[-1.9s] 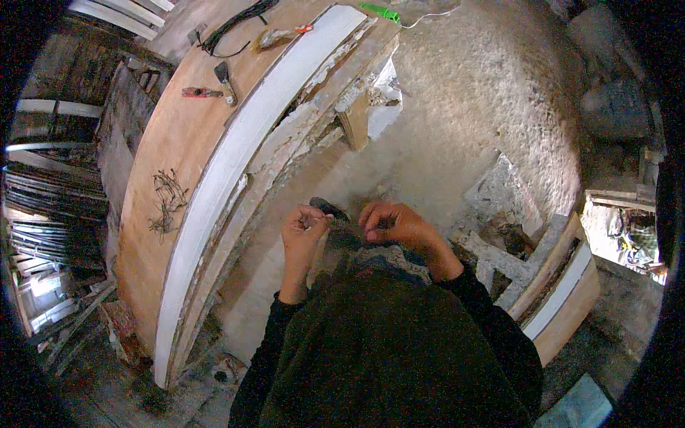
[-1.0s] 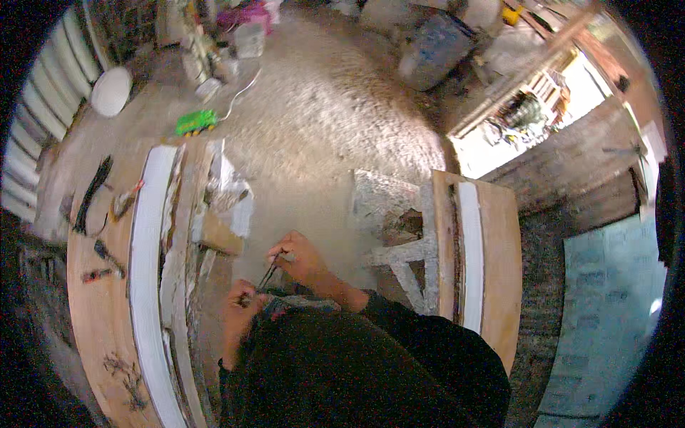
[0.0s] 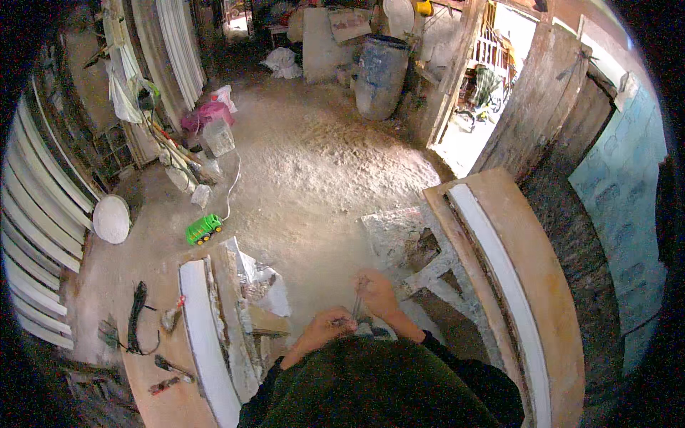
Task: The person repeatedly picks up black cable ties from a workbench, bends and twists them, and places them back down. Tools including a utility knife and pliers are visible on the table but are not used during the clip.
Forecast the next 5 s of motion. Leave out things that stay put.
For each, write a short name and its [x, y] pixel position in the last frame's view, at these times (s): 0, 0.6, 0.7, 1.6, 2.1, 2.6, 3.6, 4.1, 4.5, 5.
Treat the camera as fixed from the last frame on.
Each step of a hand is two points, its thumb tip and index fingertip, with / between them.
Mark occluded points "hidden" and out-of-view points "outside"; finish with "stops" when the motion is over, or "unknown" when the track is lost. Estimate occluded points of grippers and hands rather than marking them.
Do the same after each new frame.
short thin black tie strip: [356, 304] [298, 282] [306, 270] [330, 215] [344, 201] [334, 208] [252, 294] [236, 369] [237, 335] [243, 328]
left hand: [349, 325]/[349, 321] [295, 273]/[291, 273] [299, 262]/[295, 262] [327, 201]/[322, 204] [344, 200]/[341, 201] [337, 214]/[330, 214] [266, 314]/[266, 312] [222, 367]/[222, 369] [241, 345]/[239, 346] [254, 329]/[256, 329]
right hand: [353, 287]/[354, 281] [310, 295]/[304, 292] [316, 276]/[313, 275] [346, 222]/[340, 217] [352, 198]/[356, 196] [331, 191]/[333, 190] [239, 287]/[238, 282] [260, 367]/[252, 371] [231, 327]/[233, 323] [226, 328]/[224, 325]

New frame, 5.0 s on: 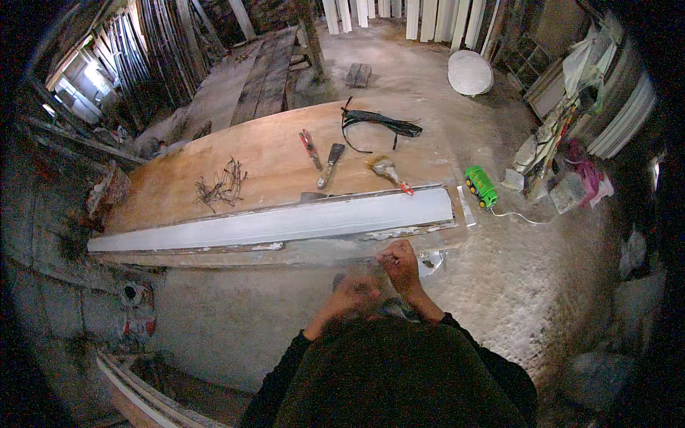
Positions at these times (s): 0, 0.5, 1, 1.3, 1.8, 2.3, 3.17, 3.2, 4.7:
short thin black tie strip: [378, 270] [296, 232] [249, 190] [246, 187] [246, 187] [246, 187] hidden hidden hidden
long flat black tie strip: hidden hidden hidden hidden [385, 129] [373, 127] [330, 190] [332, 192] [450, 286]
left hand: [375, 289]/[375, 288] [280, 225]/[278, 225] [242, 190]/[240, 189] [230, 184]/[228, 179] [231, 211]/[241, 204] [221, 201]/[227, 197] [322, 200]/[327, 195] [325, 202]/[330, 198] [442, 307]/[439, 302]
right hand: [380, 256]/[383, 252] [309, 247]/[310, 246] [279, 214]/[289, 215] [364, 144]/[363, 138] [392, 134]/[392, 128] [369, 132]/[374, 129] [328, 205]/[332, 201] [331, 208]/[335, 205] [440, 315]/[448, 307]

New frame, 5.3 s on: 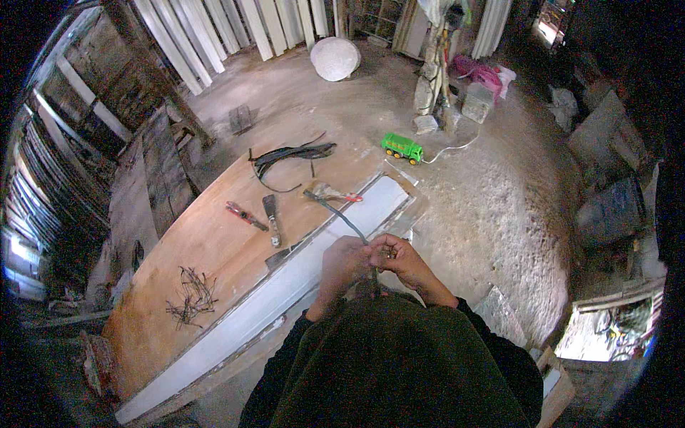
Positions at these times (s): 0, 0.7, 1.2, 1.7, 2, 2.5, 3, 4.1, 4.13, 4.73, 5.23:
long flat black tie strip: [362, 238] [340, 238] [327, 237] [343, 239] [354, 240] [386, 233] [437, 238] [518, 259] [520, 259] [552, 210] [558, 160]
left hand: [367, 249]/[362, 246] [343, 250]/[339, 249] [341, 255]/[336, 252] [344, 249]/[338, 248] [351, 242]/[345, 239] [385, 246]/[380, 241] [434, 250]/[430, 244] [516, 278]/[514, 272] [520, 279]/[518, 271] [545, 219]/[540, 219] [554, 167]/[554, 166]
right hand: [372, 260]/[372, 251] [348, 257]/[347, 245] [346, 257]/[348, 245] [355, 256]/[357, 250] [366, 256]/[368, 251] [394, 246]/[395, 242] [435, 257]/[439, 252] [514, 285]/[526, 272] [516, 284]/[529, 272] [553, 226]/[552, 225] [561, 170]/[561, 170]

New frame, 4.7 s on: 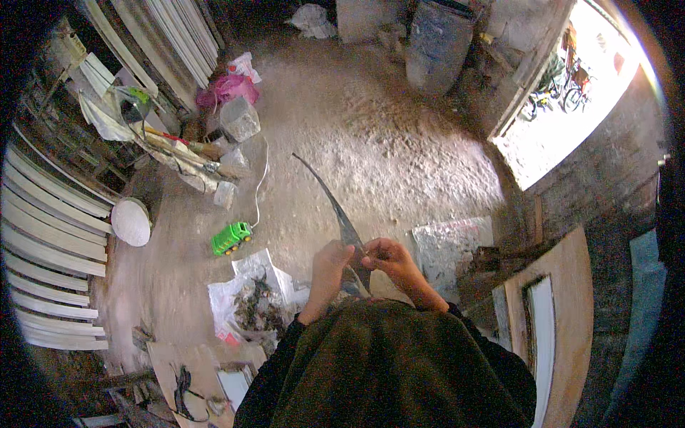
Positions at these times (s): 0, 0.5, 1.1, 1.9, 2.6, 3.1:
long flat black tie strip: [349, 233] [309, 141] [307, 61] [332, 18] [332, 6] [300, 1]
left hand: [352, 251]/[349, 254] [312, 159]/[311, 156] [307, 73]/[306, 73] [329, 22]/[329, 23] [332, 5]/[333, 7] outside
right hand: [365, 262]/[365, 254] [320, 154]/[321, 151] [314, 62]/[313, 62] [330, 19]/[334, 21] [333, 7]/[335, 8] [305, 3]/[306, 2]

